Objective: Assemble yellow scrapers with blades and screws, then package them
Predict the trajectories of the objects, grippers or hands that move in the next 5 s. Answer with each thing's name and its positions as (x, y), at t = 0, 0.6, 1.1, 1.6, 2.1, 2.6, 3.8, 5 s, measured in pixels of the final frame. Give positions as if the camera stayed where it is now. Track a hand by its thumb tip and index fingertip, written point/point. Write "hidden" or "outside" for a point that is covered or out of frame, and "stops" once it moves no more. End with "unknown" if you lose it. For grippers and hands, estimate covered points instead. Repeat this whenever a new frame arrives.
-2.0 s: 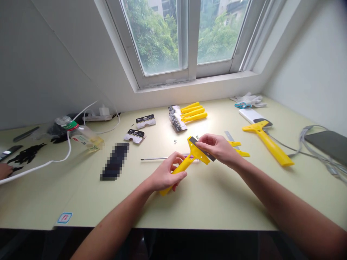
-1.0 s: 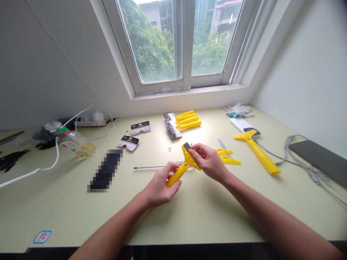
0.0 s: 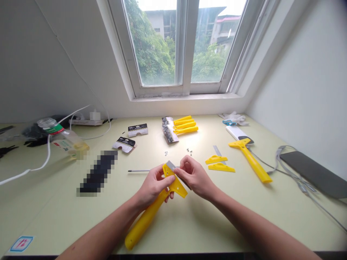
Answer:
yellow scraper handle: (154, 207) (155, 205) (154, 205) (155, 206) (152, 201) (151, 196) (154, 202) (151, 206)
metal scraper blade: (177, 173) (175, 172) (176, 173) (175, 175) (170, 170) (167, 168) (171, 169) (172, 166)
yellow clamp plate: (216, 160) (216, 160) (216, 160) (216, 160) (216, 160) (213, 160) (177, 167) (167, 175)
left hand: (177, 175)/(176, 175) (175, 176)/(177, 171) (176, 177)/(176, 173) (176, 173)/(176, 175) (172, 167)/(171, 172) (170, 164)/(168, 171) (169, 164)/(172, 169) (175, 174)/(175, 174)
right hand: (175, 169)/(182, 171) (177, 172)/(175, 162) (175, 172)/(175, 163) (174, 174)/(173, 168) (188, 162)/(184, 160) (217, 158)/(212, 159) (181, 165)/(180, 162) (172, 170)/(175, 173)

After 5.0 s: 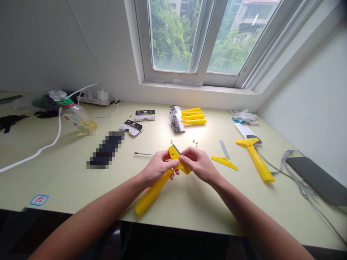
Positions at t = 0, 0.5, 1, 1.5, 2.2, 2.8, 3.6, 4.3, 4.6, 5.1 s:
yellow scraper handle: (157, 186) (156, 186) (158, 177) (156, 171) (150, 165) (154, 184) (170, 170) (158, 163) (154, 168) (156, 171)
metal scraper blade: (179, 153) (181, 155) (173, 148) (168, 143) (161, 136) (173, 146) (190, 166) (176, 145) (170, 136) (172, 139)
yellow clamp plate: (179, 160) (180, 161) (171, 152) (167, 147) (158, 141) (174, 157) (184, 162) (172, 147) (170, 142) (171, 145)
small metal nut: hidden hidden hidden (174, 142) (171, 137) (173, 154) hidden hidden hidden hidden
left hand: (182, 160)/(181, 161) (184, 166)/(182, 164) (175, 152)/(173, 151) (171, 149)/(167, 149) (163, 142)/(160, 142) (182, 162)/(179, 158) (181, 171)/(185, 154) (173, 155)/(172, 143) (170, 147)/(171, 144) (174, 152)/(173, 146)

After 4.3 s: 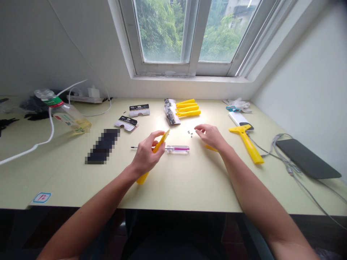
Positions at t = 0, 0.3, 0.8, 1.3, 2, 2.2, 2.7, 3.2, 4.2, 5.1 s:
yellow scraper handle: (153, 154) (150, 158) (151, 161) (154, 165) (154, 164) (154, 164) (154, 165) (148, 157) (149, 158) (146, 154)
metal scraper blade: (169, 136) (162, 127) (165, 130) (167, 133) (167, 132) (167, 133) (168, 134) (155, 126) (157, 128) (149, 126)
yellow clamp plate: (164, 137) (162, 132) (164, 135) (166, 138) (166, 137) (166, 138) (167, 139) (155, 131) (156, 132) (149, 130)
screwdriver with clear purple handle: (168, 149) (168, 149) (168, 149) (168, 149) (168, 149) (168, 149) (168, 149) (168, 149) (208, 127) (184, 131)
small metal screw: (189, 132) (191, 134) (184, 133) (175, 140) (175, 140) (175, 140) (175, 140) (162, 131) (164, 133) (156, 131)
left hand: (166, 145)/(166, 134) (163, 138)/(164, 135) (167, 142)/(167, 137) (170, 145)/(170, 141) (169, 142)/(164, 141) (168, 143)/(163, 141) (169, 144)/(162, 141) (158, 134)/(152, 131) (160, 136)/(153, 133) (154, 134)/(148, 130)
right hand: (197, 131)/(193, 130) (193, 136)/(191, 137) (185, 135)/(184, 136) (177, 142)/(176, 143) (177, 141)/(177, 143) (177, 142)/(177, 143) (177, 141)/(179, 137) (180, 152)/(180, 149) (234, 114)/(239, 115) (204, 134)/(211, 122)

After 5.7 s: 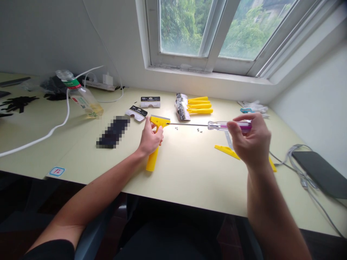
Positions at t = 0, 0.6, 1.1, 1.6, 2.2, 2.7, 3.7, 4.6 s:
yellow scraper handle: (155, 146) (155, 146) (155, 147) (155, 147) (155, 147) (154, 147) (155, 148) (146, 132)
yellow clamp plate: (160, 121) (160, 121) (161, 122) (161, 122) (162, 123) (161, 123) (162, 124) (147, 111)
screwdriver with clear purple handle: (209, 126) (208, 124) (210, 124) (209, 124) (207, 126) (208, 125) (209, 126) (190, 132)
left hand: (163, 126)/(158, 122) (164, 127)/(159, 124) (165, 128)/(161, 123) (166, 128)/(161, 121) (166, 128)/(161, 123) (166, 128)/(161, 123) (167, 128)/(161, 125) (146, 116)/(146, 112)
right hand: (225, 126)/(232, 116) (224, 126)/(232, 112) (225, 125)/(234, 112) (224, 125)/(231, 112) (222, 127)/(228, 115) (222, 126)/(232, 112) (226, 122)/(231, 113) (202, 134)/(202, 131)

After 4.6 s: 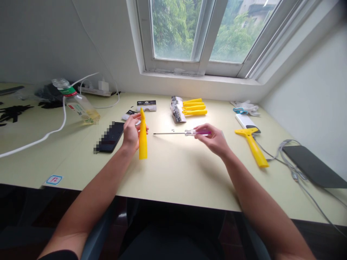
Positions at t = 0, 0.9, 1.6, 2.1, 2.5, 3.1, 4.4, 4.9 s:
yellow scraper handle: (143, 136) (156, 143) (160, 150) (161, 153) (160, 150) (160, 149) (164, 156) (156, 145)
metal scraper blade: hidden (159, 118) (173, 122) (177, 128) (177, 126) hidden hidden (169, 119)
yellow clamp plate: (143, 115) (158, 122) (171, 126) (175, 132) (174, 130) (171, 128) (182, 137) (169, 123)
screwdriver with clear purple handle: (185, 133) (177, 147) stops
small metal nut: (172, 130) (171, 128) (176, 133) (181, 138) hidden hidden hidden hidden
small metal screw: hidden hidden hidden hidden hidden (194, 130) (181, 136) hidden
left hand: (142, 120)/(142, 116) (164, 129)/(154, 128) (173, 139)/(175, 132) (175, 144)/(178, 137) (173, 140)/(169, 126) (170, 135)/(172, 127) (176, 144)/(180, 136) (165, 129)/(165, 123)
right hand: (196, 135)/(196, 132) (172, 127)/(173, 129) (176, 133)/(178, 128) (179, 139)/(180, 137) (176, 135)/(175, 132) (200, 132)/(197, 131) (183, 134)/(182, 130) (191, 149)/(191, 149)

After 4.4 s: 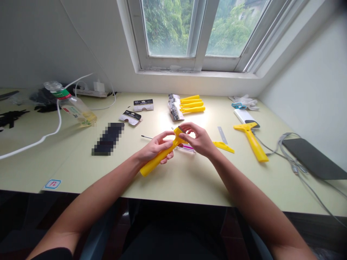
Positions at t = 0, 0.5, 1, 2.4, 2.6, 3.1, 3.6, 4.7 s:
yellow scraper handle: (162, 155) (154, 144) stops
metal scraper blade: hidden (166, 117) (163, 118) (158, 115) stops
yellow clamp plate: (179, 135) (165, 122) (162, 121) (158, 119) stops
screwdriver with clear purple handle: (180, 147) (177, 145) (213, 120) (201, 118) (204, 119) (201, 119) stops
small metal screw: (178, 134) hidden hidden (159, 118) stops
left hand: (173, 142)/(177, 135) (162, 128)/(162, 122) (162, 127)/(159, 122) stops
right hand: (180, 132)/(180, 128) (190, 147)/(190, 147) (242, 107)/(238, 111) (227, 111)/(226, 111) (225, 113)/(225, 108) (219, 115)/(219, 113) (220, 115)/(223, 114) (217, 116)/(220, 111)

